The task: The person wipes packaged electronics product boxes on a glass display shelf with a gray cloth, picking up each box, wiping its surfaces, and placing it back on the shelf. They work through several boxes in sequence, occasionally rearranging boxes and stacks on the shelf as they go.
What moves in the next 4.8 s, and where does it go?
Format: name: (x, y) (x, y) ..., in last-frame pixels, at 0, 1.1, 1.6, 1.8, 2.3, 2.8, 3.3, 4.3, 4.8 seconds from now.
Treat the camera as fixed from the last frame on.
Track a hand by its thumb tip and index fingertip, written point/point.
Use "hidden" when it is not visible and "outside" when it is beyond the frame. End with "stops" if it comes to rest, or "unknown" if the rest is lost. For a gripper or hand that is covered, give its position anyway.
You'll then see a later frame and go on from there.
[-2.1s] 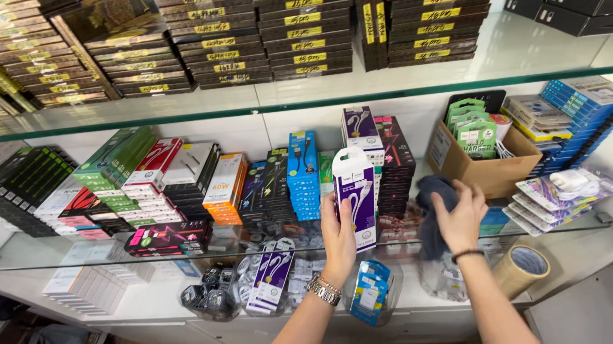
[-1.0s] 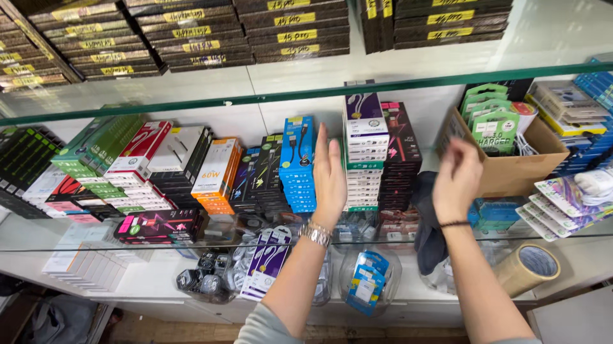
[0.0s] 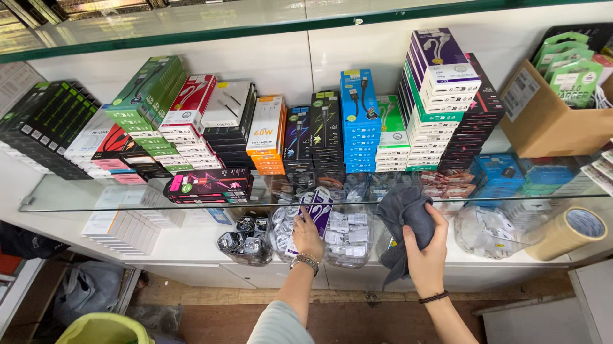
gray cloth: (402, 225) (465, 231) (420, 207) (405, 220) (509, 176) (509, 176) (509, 176) (429, 233) (400, 242)
purple and white cable box: (318, 212) (426, 248) (358, 174) (359, 174) (411, 134) (443, 61) (436, 47) (445, 48) (445, 48)
purple and white cable box: (299, 218) (299, 218) (299, 218) (299, 218) (299, 218) (299, 218) (299, 218) (299, 218) (314, 234)
left hand: (324, 233)/(294, 196) (431, 252)/(428, 229) (352, 180)/(344, 165) (353, 181)/(346, 165) (398, 114)/(394, 106) (431, 49)/(410, 38) (425, 35)/(410, 42) (336, 212)/(331, 214) (320, 230)/(317, 225)
right hand: (407, 227)/(429, 207) (460, 204)/(481, 187) (404, 218)/(426, 189) (391, 234)/(407, 200) (480, 151)/(497, 112) (457, 64)/(458, 41) (449, 45)/(455, 27) (443, 222)/(445, 209) (413, 238)/(419, 227)

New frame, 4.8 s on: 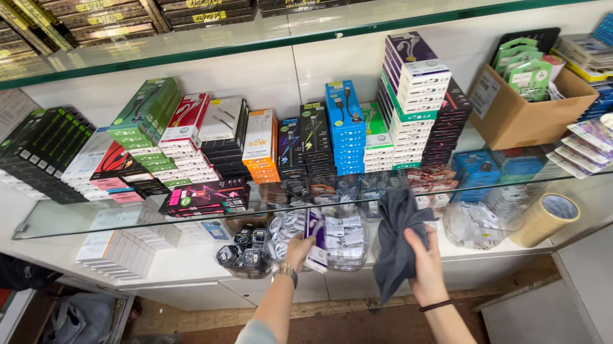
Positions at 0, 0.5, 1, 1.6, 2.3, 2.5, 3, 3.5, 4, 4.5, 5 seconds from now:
gray cloth: (397, 234) (440, 209) (455, 188) (420, 200) (474, 168) (474, 168) (474, 168) (475, 158) (396, 191) (372, 191) (415, 175)
purple and white cable box: (316, 239) (404, 250) (423, 207) (368, 164) (424, 43) stops
black and pink cable box: (206, 198) (206, 198) (206, 198) (206, 198) (206, 198) (206, 198) (206, 198) (206, 198) (206, 198) (218, 201) (366, 203)
left hand: (322, 234)/(318, 230) (404, 244)/(406, 237) (416, 226)/(414, 211) (361, 171)/(359, 157) (396, 27)/(407, 30) (402, 27)/(391, 34) (395, 41)/(384, 38) (362, 146)/(364, 140) (237, 172)/(194, 187) (220, 193)/(206, 193) (366, 195)/(368, 189)
right hand: (409, 230)/(414, 220) (434, 212)/(458, 194) (455, 173)/(467, 159) (412, 211)/(435, 179) (421, 86)/(423, 55) (422, 80)/(420, 60) (432, 77)/(435, 58) (456, 171)/(473, 158) (408, 201)/(415, 177) (384, 206)/(391, 175) (407, 167)/(425, 153)

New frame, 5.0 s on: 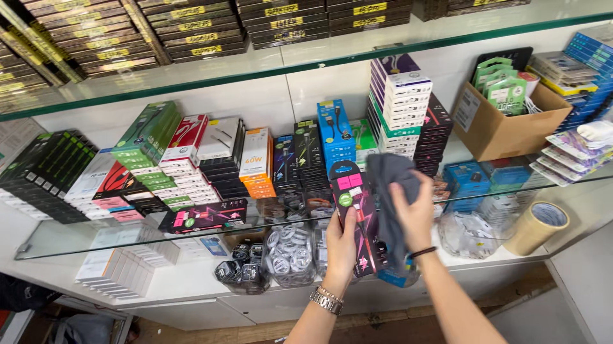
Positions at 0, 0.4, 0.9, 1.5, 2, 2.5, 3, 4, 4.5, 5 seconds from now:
gray cloth: (393, 191) (414, 186) (440, 195) (547, 112) (547, 112) (476, 154) (438, 199) (380, 197) (365, 191) (366, 182)
black and pink cable box: (355, 218) (380, 205) (371, 172) (438, 159) (428, 100) (435, 100) stops
black and pink cable box: (204, 216) (204, 216) (204, 216) (204, 216) (204, 216) (204, 216) (204, 216) (359, 227) (353, 200) (349, 201)
left hand: (355, 210)/(358, 204) (385, 217)/(379, 204) (365, 184)/(355, 172) (433, 162)/(419, 149) (404, 104)/(407, 82) (401, 137)/(392, 105) (222, 198)/(183, 231) (354, 215)/(352, 208) (359, 212)/(351, 205) (352, 208)/(342, 201)
right hand: (393, 182)/(410, 168) (402, 170)/(405, 164) (389, 201)/(402, 181) (447, 195)/(443, 168) (424, 136)/(432, 107) (442, 159)/(459, 136) (445, 195)/(467, 182) (383, 185)/(394, 170) (373, 174)/(378, 162) (367, 168)/(356, 161)

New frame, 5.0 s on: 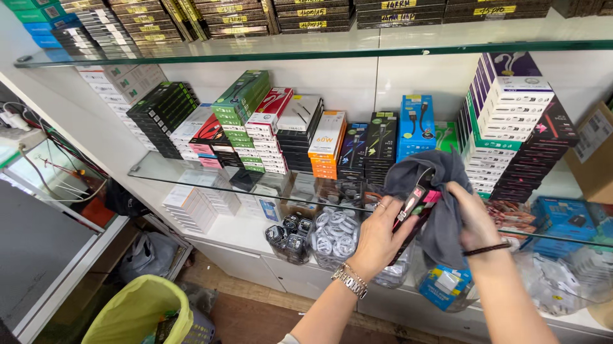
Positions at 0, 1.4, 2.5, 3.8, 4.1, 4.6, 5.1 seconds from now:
gray cloth: (441, 196) (576, 213) (562, 234) (489, 242) (374, 232) (491, 231) (573, 217)
black and pink cable box: (414, 210) (482, 208) (556, 110) (576, 115) stops
left hand: (415, 219)/(406, 208) (454, 192)/(465, 189) (462, 111)/(466, 106) (375, 201)/(384, 202) (348, 204)/(355, 201) (415, 226)/(420, 227) (521, 251)/(522, 233)
right hand: (443, 181)/(432, 171) (570, 211)/outside (561, 106)/(532, 103) (500, 229)/(507, 211) (386, 219)/(379, 198) (495, 257)/(490, 231) (551, 208)/(556, 178)

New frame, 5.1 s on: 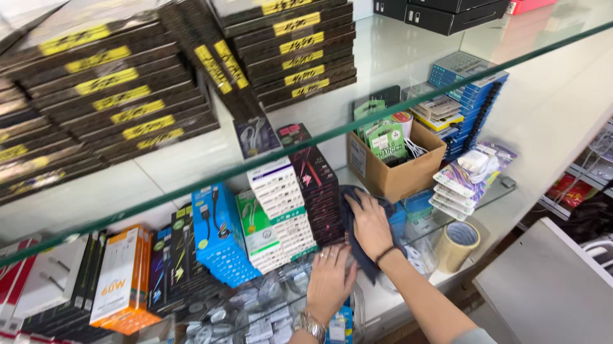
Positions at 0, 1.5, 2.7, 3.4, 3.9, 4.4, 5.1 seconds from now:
gray cloth: (362, 225) (421, 274) (430, 259) (425, 256) (420, 251) (398, 250) (419, 233)
purple charger blister pack: (475, 165) (475, 165) (401, 239) (387, 270) (388, 223) (367, 208) (340, 193)
left hand: (354, 262)/(347, 246) (391, 221)/(390, 216) (372, 266)/(372, 239) (389, 290)/(380, 263) (388, 229)/(367, 209) (374, 236)/(339, 217) (368, 217)/(347, 208)
right hand: (354, 214)/(345, 190) (440, 270)/(435, 248) (446, 230)/(459, 208) (417, 229)/(425, 212) (411, 224)/(403, 205) (378, 222)/(386, 204) (417, 216)/(417, 201)

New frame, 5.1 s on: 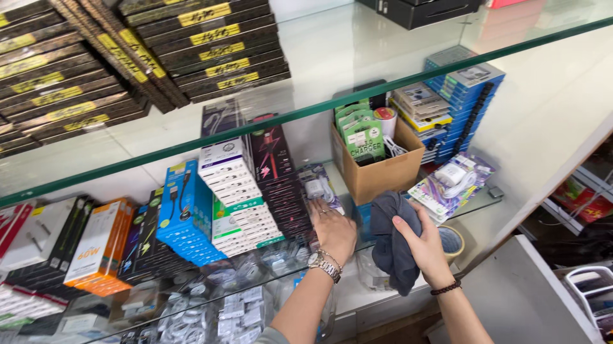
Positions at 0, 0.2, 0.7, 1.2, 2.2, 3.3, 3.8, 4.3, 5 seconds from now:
gray cloth: (393, 239) (428, 236) (470, 234) (396, 257) (347, 252) (373, 264) (361, 231) (421, 254) (434, 249)
purple charger blister pack: (452, 180) (452, 180) (440, 183) (367, 197) (320, 246) (335, 214) (312, 180) (317, 187) (317, 187)
purple charger blister pack: hidden hidden hidden (449, 186) (449, 186) (449, 186) (449, 186) (449, 186) (418, 180)
left hand: (350, 215)/(331, 204) (403, 199)/(393, 197) (410, 189)/(409, 184) (337, 231)/(344, 214) (332, 266)/(326, 236) (336, 234)/(308, 211) (335, 210)/(332, 182) (393, 205)/(390, 201) (397, 212)/(395, 194)
right hand: (398, 220)/(402, 205) (449, 219)/(448, 211) (496, 223)/(498, 208) (403, 247)/(408, 226) (346, 221)/(359, 203) (364, 229)/(374, 215) (355, 208)/(367, 197) (420, 220)/(411, 215) (460, 224)/(441, 211)

